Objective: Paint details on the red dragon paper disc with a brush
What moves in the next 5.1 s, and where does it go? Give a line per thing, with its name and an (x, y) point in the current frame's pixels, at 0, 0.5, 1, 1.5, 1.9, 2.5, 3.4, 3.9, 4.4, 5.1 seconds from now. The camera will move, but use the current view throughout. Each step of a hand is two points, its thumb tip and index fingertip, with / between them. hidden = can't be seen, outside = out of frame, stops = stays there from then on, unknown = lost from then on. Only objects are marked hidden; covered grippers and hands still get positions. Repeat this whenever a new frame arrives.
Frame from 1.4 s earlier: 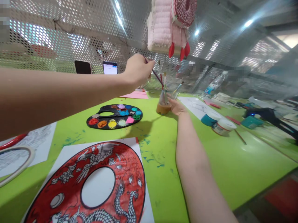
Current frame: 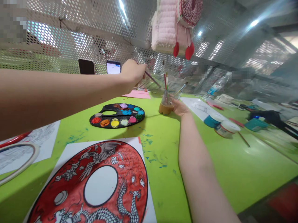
purple-handled paintbrush: (154, 81) (155, 79) (156, 73) (157, 83) (123, 67) (34, 89) (48, 101) (48, 102) (6, 79) (38, 98)
crumpled paint-stained tissue: hidden hidden hidden hidden (76, 104) (76, 104) (76, 107) (70, 108) (71, 108) (76, 107)
left hand: (147, 68)/(144, 76) (143, 67)/(142, 76) (150, 67)/(150, 77) (152, 74)/(149, 85) (71, 35)/(47, 49) (17, 77)/(21, 82) (38, 94)/(37, 95) (37, 95)/(37, 96) outside (27, 89)/(31, 91)
right hand: (170, 96)/(166, 95) (169, 96)/(165, 95) (170, 95)/(166, 94) (169, 96)/(165, 95) (201, 94)/(193, 91) (117, 69)/(114, 70) (77, 105)/(83, 104) (76, 112)/(79, 109) (71, 113)/(75, 108) (75, 106)/(81, 106)

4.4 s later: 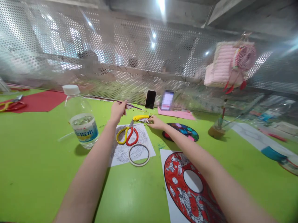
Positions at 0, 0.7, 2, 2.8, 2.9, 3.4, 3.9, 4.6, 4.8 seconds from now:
purple-handled paintbrush: (130, 105) (136, 115) (132, 100) (140, 114) (140, 115) (139, 106) (192, 106) (188, 113) (189, 113)
left hand: (128, 102)/(126, 104) (135, 110)/(132, 110) (132, 97)/(130, 101) (141, 112)/(138, 112) (140, 112)/(138, 112) (138, 99)/(134, 102) (167, 115)/(163, 116) (158, 138)/(155, 134) (158, 138)/(155, 135)
right hand: (146, 124)/(146, 121) (147, 120)/(148, 119) (143, 124)/(143, 121) (147, 120)/(148, 119) (146, 121)/(147, 119) (148, 119)/(148, 116) (173, 114)/(175, 118) (180, 114)/(181, 114) (180, 115)/(182, 114)

